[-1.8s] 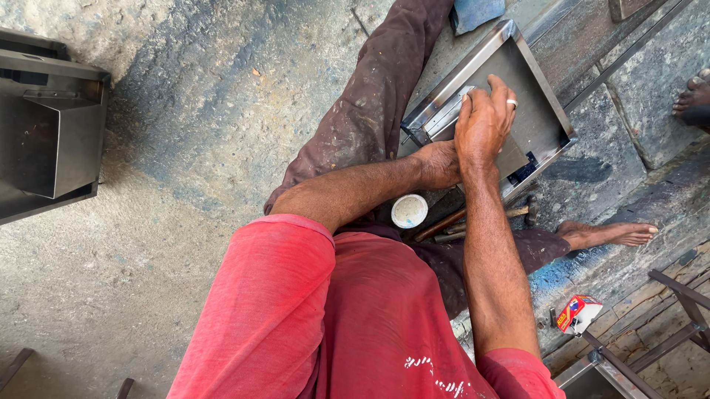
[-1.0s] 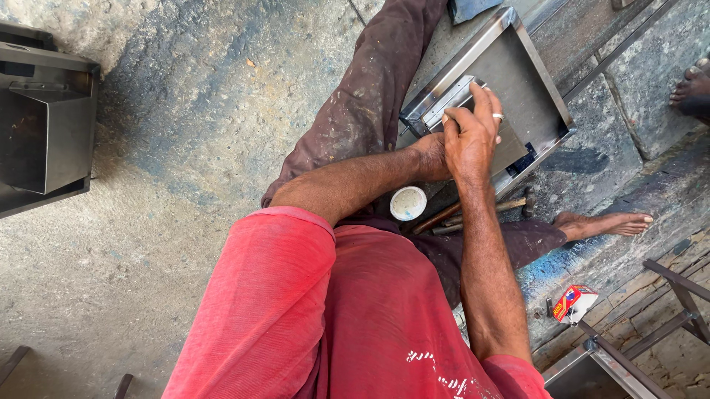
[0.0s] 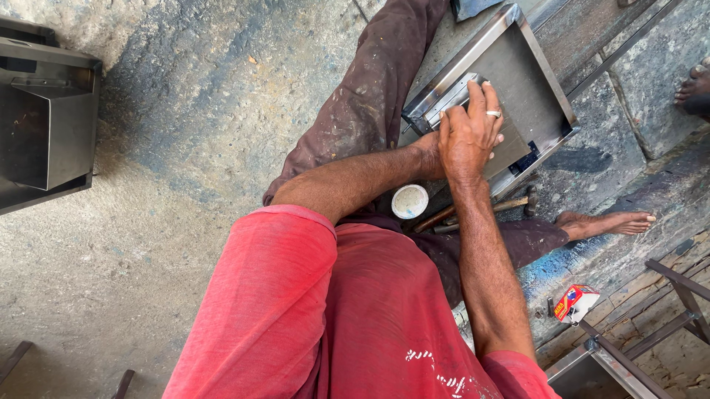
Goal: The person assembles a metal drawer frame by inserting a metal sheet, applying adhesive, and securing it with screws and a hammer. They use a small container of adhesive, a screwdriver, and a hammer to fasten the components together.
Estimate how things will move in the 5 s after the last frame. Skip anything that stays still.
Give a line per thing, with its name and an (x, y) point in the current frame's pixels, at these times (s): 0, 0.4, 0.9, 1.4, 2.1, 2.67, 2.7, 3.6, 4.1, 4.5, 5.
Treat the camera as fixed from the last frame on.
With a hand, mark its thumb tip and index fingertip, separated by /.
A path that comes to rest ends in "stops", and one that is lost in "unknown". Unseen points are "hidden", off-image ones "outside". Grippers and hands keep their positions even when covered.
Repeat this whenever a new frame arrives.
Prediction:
small folded metal sheet: (485, 126) (484, 126) (483, 125) (482, 129) (477, 137) (475, 139) (475, 140) (476, 139) (478, 139) (470, 134) (474, 132)
thin applicator stick: hidden hidden hidden hidden hidden hidden hidden hidden (422, 215) (434, 217) (450, 220)
left hand: (460, 168)/(472, 156) (466, 167)/(487, 151) (464, 169)/(485, 153) (459, 168)/(481, 152) (450, 164)/(488, 151) (454, 166)/(492, 152) (455, 166)/(492, 152) (450, 171)/(492, 152) (452, 172)/(495, 152) (442, 168)/(486, 150) (455, 176)/(486, 147)
right hand: (444, 116)/(448, 116) (450, 117)/(446, 113) (447, 117)/(441, 115) (447, 111)/(450, 97) (435, 219)/(437, 212) (413, 215)/(412, 211) (413, 215)/(412, 210) (413, 213)/(412, 211) (426, 217)/(424, 213) (435, 230)/(437, 224) (456, 230)/(457, 226)

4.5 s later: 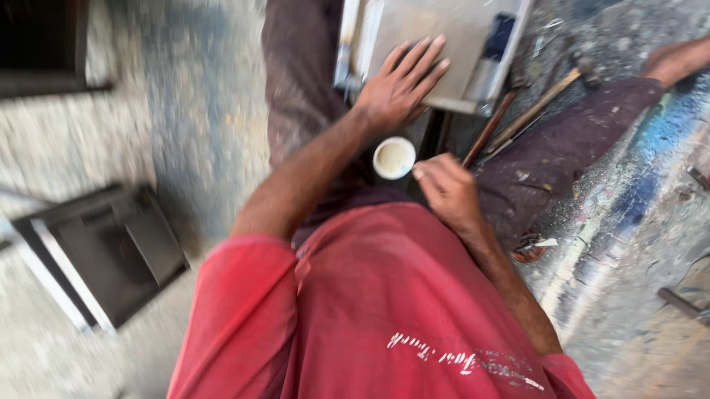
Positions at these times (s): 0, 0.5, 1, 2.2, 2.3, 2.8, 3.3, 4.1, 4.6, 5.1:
small folded metal sheet: (422, 55) (418, 52) (413, 51) (413, 51) (413, 51) (444, 35) (186, 67) (228, 129) stops
thin applicator stick: (423, 160) (436, 154) (545, 103) (537, 85) (541, 91) (558, 116) (563, 120) (549, 102) (532, 77) (533, 74)
left hand: (421, 105)/(446, 60) (431, 106)/(442, 58) (487, 34)/(489, 14) (483, 52)/(490, 21) (484, 47)/(485, 11) (453, 12)/outside (159, 57)/(156, 48) outside (474, 61)/(492, 22) (482, 64)/(498, 29)
right hand: (420, 173)/(420, 166) (448, 161)/(448, 156) (555, 115)/(553, 111) (547, 97)/(547, 95) (550, 102)/(550, 100) (569, 128)/(569, 127) (576, 130)/(576, 129) (563, 112)/(561, 112) (546, 88)/(546, 84) (545, 82)/(543, 79)

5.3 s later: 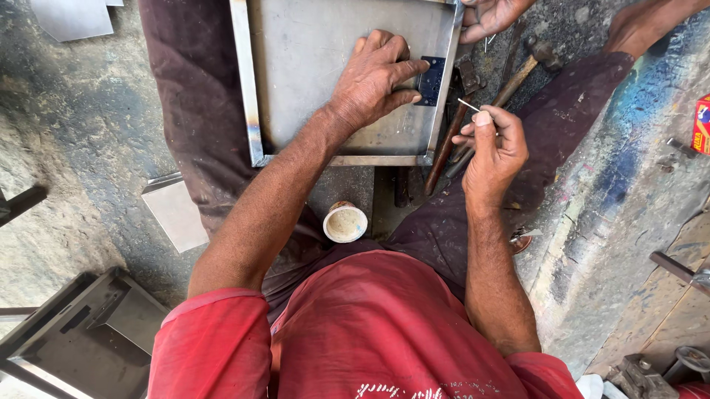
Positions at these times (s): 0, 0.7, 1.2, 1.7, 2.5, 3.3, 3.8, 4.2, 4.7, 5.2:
square metal tray frame: (346, 78) (346, 78) (346, 78) (346, 78) (346, 78) (365, 67) (355, 64) (349, 75) stops
black lock plate: (430, 81) (432, 72) (430, 71) (431, 71) (433, 70) (422, 74) (438, 68) stops
thin applicator stick: (469, 105) (468, 101) (461, 104) (458, 104) (462, 113) (453, 174) (451, 129) (457, 114) (440, 99) (437, 96)
left hand: (416, 105)/(426, 65) (419, 98)/(424, 54) (420, 94)/(425, 54) (422, 97)/(426, 52) (420, 97)/(426, 53) (415, 107)/(413, 53) (424, 94)/(429, 54) stops
right hand: (483, 116)/(482, 110) (486, 112)/(482, 107) (478, 115)/(474, 110) (474, 115)/(470, 110) (474, 124)/(473, 117) (470, 181)/(472, 170) (467, 135)/(467, 128) (467, 125)/(468, 119) (443, 113)/(446, 106) (441, 111)/(442, 103)

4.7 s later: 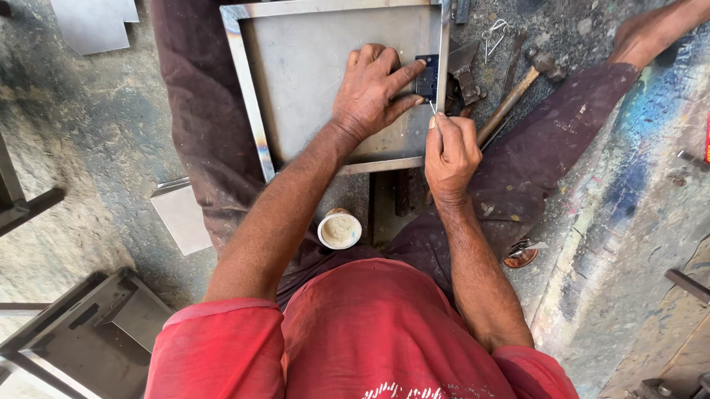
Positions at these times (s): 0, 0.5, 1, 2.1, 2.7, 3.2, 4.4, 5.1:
thin applicator stick: (433, 109) (430, 106) (430, 105) (445, 68) (434, 63) (433, 63) (483, 87) (483, 158)
right hand: (436, 122)/(438, 115) (435, 121)/(435, 112) (435, 117)/(434, 110) (455, 84)/(455, 75) (441, 71)/(441, 64) (438, 67)/(441, 60) (490, 98)/(492, 93) (495, 167)/(495, 165)

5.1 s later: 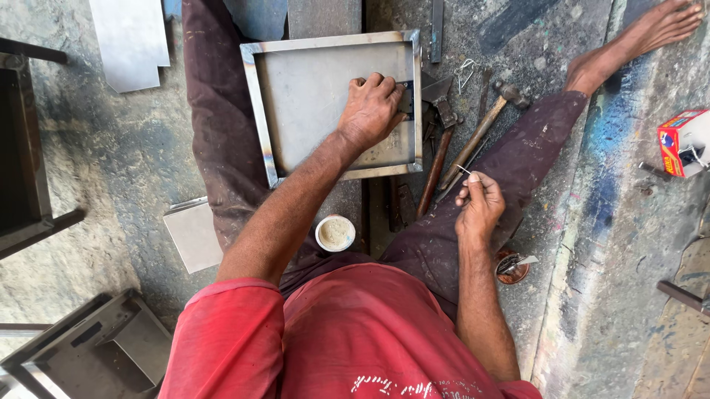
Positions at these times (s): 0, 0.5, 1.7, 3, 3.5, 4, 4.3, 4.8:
black lock plate: (405, 100) (362, 81) (283, 183) (326, 207) (380, 208) (458, 148) (469, 101) (481, 76)
paper cup of white paste: (335, 233) (335, 233) (335, 233) (481, 202) (645, 235) stops
thin applicator stick: (463, 170) (451, 172) (357, 244) hidden hidden hidden hidden hidden
left hand: (404, 118)/(400, 85) (368, 100)/(349, 73) (286, 207)/(283, 188) (326, 222)/(321, 213) (391, 212)/(381, 207) (476, 143)/(463, 156) (490, 97)/(482, 116) (324, 126)/(313, 109)
right hand: (474, 177)/(474, 176) (462, 178)/(458, 175) (360, 247)/(361, 242) (461, 214)/(512, 192) (634, 218)/(686, 236) (632, 241)/(672, 247) (577, 243)/(602, 244) (486, 160)/(492, 147)

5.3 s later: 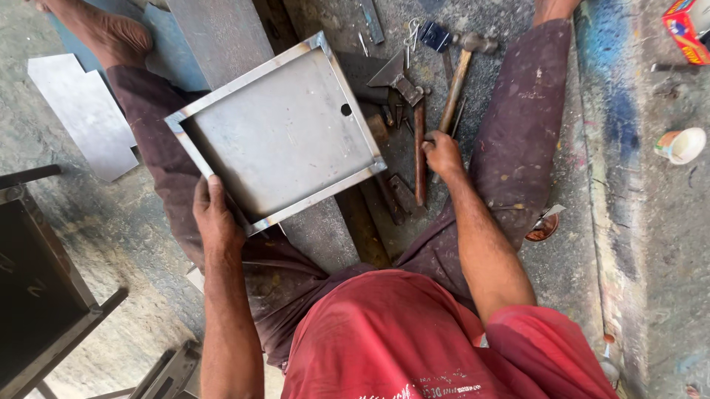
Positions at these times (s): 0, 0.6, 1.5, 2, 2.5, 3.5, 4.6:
square metal tray frame: (277, 135) (231, 154) (231, 152) (233, 155) (234, 149) (186, 166) (195, 142)
dark grey flat sheet: (361, 75) (361, 75) (361, 75) (355, 75) (397, 125) hidden hidden
left hand: (212, 177)/(214, 170) (161, 193)/(163, 186) (339, 204)/(348, 202) (284, 221)/(290, 221) (261, 205)/(267, 212) (226, 223)/(228, 228) (256, 237)/(257, 218)
right hand: (420, 137)/(423, 130) (410, 124)/(410, 120) (388, 108)/(389, 106) (377, 89)/(382, 90) (439, 136)/(447, 135) (325, 143)/(322, 114) (419, 139)/(434, 124)

